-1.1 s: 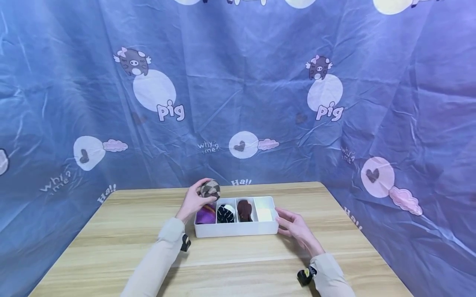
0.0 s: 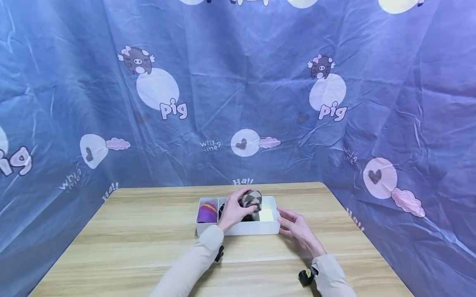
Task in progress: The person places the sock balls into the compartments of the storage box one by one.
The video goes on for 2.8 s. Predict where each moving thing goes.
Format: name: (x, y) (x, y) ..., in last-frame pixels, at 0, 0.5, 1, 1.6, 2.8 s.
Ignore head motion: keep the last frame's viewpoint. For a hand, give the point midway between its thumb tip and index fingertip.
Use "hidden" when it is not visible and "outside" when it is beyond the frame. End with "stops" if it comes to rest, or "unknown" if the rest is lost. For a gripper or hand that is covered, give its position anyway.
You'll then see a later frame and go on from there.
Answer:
brown checkered sock ball: (251, 200) (263, 204) (267, 207) stops
left hand: (259, 200) (271, 203) (275, 205) (278, 209) (264, 203)

